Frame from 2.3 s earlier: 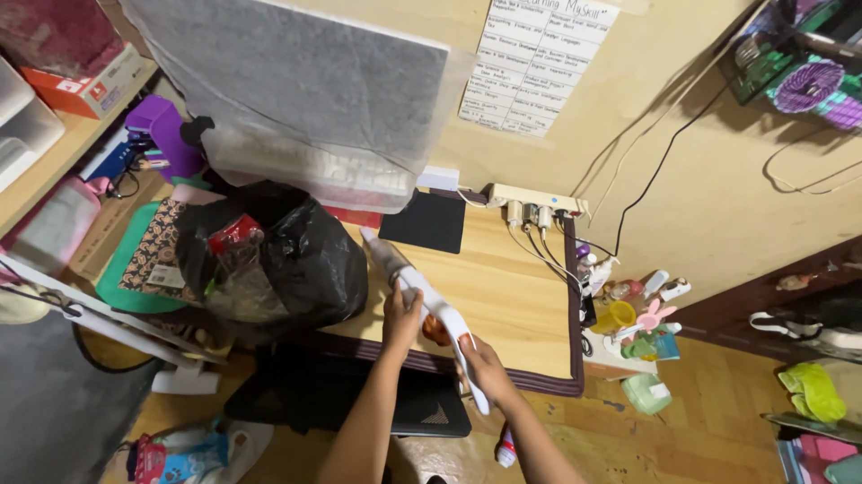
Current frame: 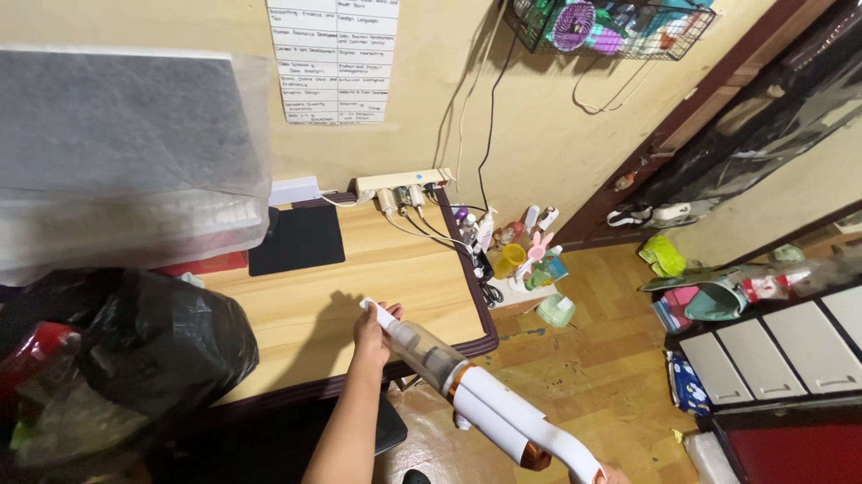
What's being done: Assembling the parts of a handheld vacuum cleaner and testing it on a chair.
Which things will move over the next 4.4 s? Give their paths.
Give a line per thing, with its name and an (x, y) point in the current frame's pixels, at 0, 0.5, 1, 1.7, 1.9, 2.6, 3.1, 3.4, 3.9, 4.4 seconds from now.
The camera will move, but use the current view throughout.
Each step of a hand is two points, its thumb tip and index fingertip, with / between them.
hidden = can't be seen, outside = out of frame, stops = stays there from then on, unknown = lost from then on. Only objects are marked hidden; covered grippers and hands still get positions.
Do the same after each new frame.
white and copper handheld vacuum cleaner: (482, 401) (496, 416) (495, 405) (424, 324) (388, 281) (486, 381) (475, 413) (412, 361) (398, 378) (394, 392)
left hand: (369, 300)/(384, 301) (395, 318)/(402, 325) (431, 312)/(436, 323) (373, 349)/(369, 338) (362, 353)/(364, 345) (358, 344)/(363, 339) (376, 345)/(381, 340) (366, 336)/(369, 334) (282, 400)/(283, 391) outside

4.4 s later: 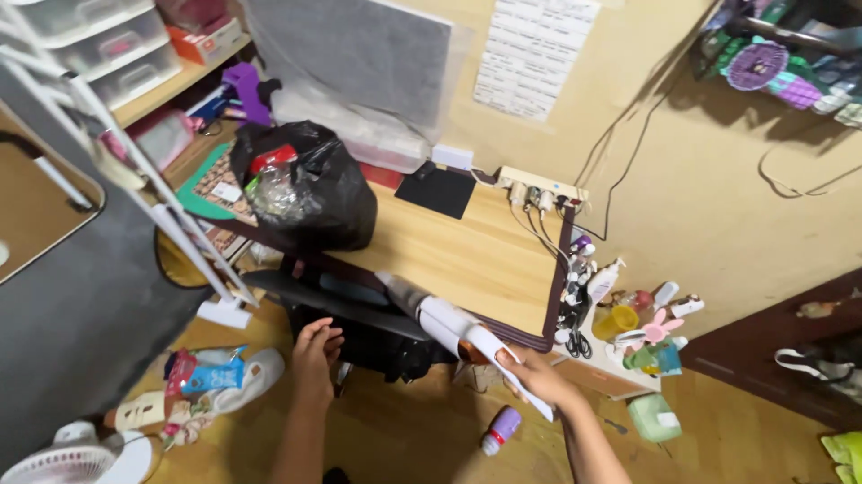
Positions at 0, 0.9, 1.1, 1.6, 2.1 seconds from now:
white and copper handheld vacuum cleaner: (451, 327) (436, 330) (507, 373) (540, 420) (581, 437)
left hand: (326, 331)/(331, 322) (411, 344)/(405, 289) (471, 380)/(473, 322) (508, 416)/(528, 371) (545, 422)/(571, 381)
right hand: (499, 357)/(499, 372) (476, 372)/(474, 378) (563, 426)/(555, 442) outside outside

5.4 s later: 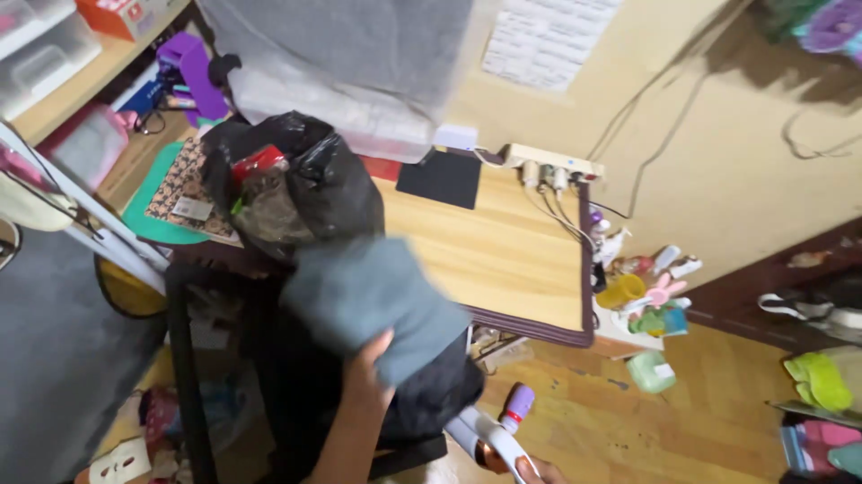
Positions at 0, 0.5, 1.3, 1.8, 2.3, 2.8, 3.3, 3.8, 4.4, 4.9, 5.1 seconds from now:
white and copper handheld vacuum cleaner: (482, 433) (515, 422) (350, 347) (377, 451) (375, 458) (383, 461) (382, 456) (388, 463) (389, 450) (392, 446) (385, 450)
black mesh-back office chair: (269, 370) (269, 370) (303, 354) (297, 364) (306, 372) (317, 367) (321, 362) (324, 367) (323, 369) (317, 368) (324, 367)
bundle of black and grey-blue clothes: (391, 329) (552, 162) (506, 241) stops
left hand: (386, 338)/(384, 314) (507, 165)/(494, 160) (248, 408)/(166, 387) (240, 403)/(178, 369) (238, 414)/(176, 372) stops
right hand: (519, 459)/(510, 456) (563, 446)/(547, 449) (373, 375)/(382, 378) (413, 472)/(413, 476) outside outside outside outside outside outside outside

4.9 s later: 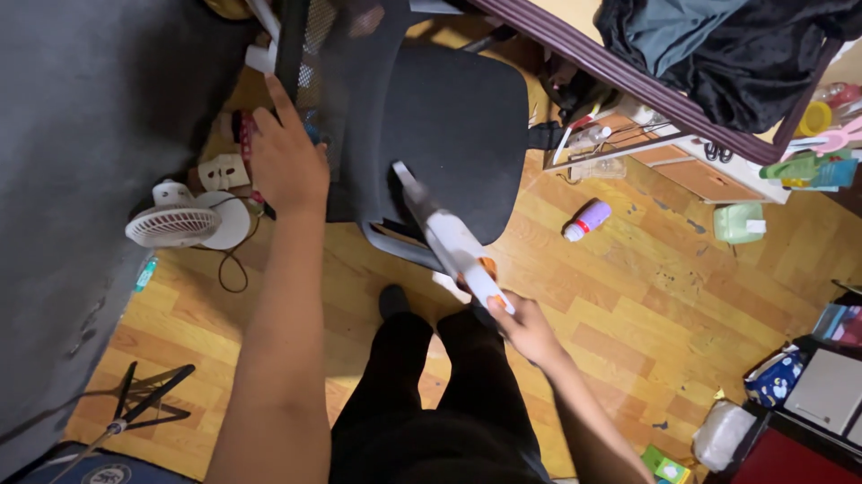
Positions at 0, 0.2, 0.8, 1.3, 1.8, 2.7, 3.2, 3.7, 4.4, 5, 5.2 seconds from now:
white and copper handheld vacuum cleaner: (454, 242) (444, 243) (436, 173) (445, 216) (455, 261) (470, 208) (466, 220) (483, 136) (478, 142) (474, 169) (479, 154)
black mesh-back office chair: (407, 132) (415, 133) (396, 146) (414, 121) (412, 136) (403, 130) (401, 131) (402, 136) stops
right hand: (489, 300)/(491, 317) (466, 297)/(471, 301) (466, 209)/(466, 232) (485, 266)/(479, 280) (493, 288)/(488, 309) (507, 248)/(500, 263) (490, 274)/(482, 282) (501, 173)/(490, 192) (493, 186)/(484, 200) (480, 215)/(472, 224) (486, 193)/(484, 211)

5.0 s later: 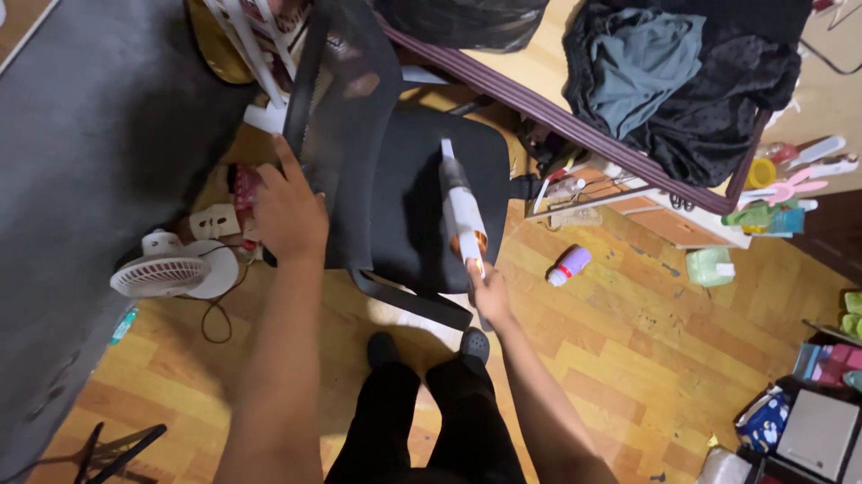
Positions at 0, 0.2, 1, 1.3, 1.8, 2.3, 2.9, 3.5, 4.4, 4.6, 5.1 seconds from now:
white and copper handheld vacuum cleaner: (462, 215) (466, 202) (475, 170) (482, 157) (494, 167) (465, 172) (497, 213) (514, 241) (479, 307) (473, 308) (469, 309)
black mesh-back office chair: (393, 186) (392, 189) (396, 186) (390, 186) (385, 188) (389, 181) (394, 195) (403, 194) stops
right hand: (470, 258)/(462, 267) (474, 238)/(472, 254) (468, 209)/(489, 207) (478, 188)/(501, 195) (477, 210)/(504, 206) (450, 217)/(467, 203) (504, 255)/(495, 277) (527, 282)/(513, 305) (507, 363)/(499, 376) (501, 366)/(493, 375) (493, 367)/(494, 383)

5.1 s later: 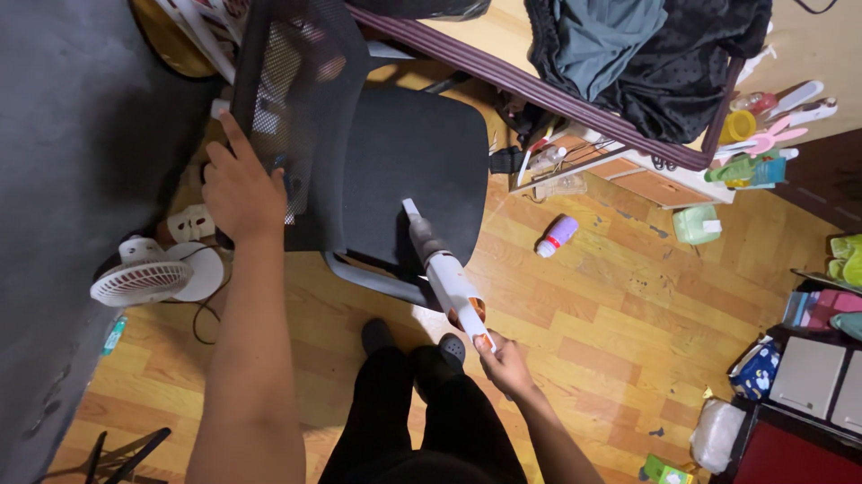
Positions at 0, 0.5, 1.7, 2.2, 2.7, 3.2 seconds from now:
white and copper handheld vacuum cleaner: (450, 281) (450, 276) (446, 285) (443, 307) (411, 277) (436, 292)
black mesh-back office chair: (370, 168) (371, 168) (375, 178) (369, 179) (376, 177) (387, 183)
left hand: (278, 177)/(215, 112) (279, 177)/(219, 115) (283, 181)/(217, 117) (283, 182)/(219, 121) (282, 182)/(221, 119) (314, 222)/(258, 172)
right hand: (477, 337)/(479, 353) (476, 329)/(474, 346) (467, 335)/(466, 351) (484, 354)/(483, 370) (449, 315)/(457, 324) (481, 332)/(475, 336)

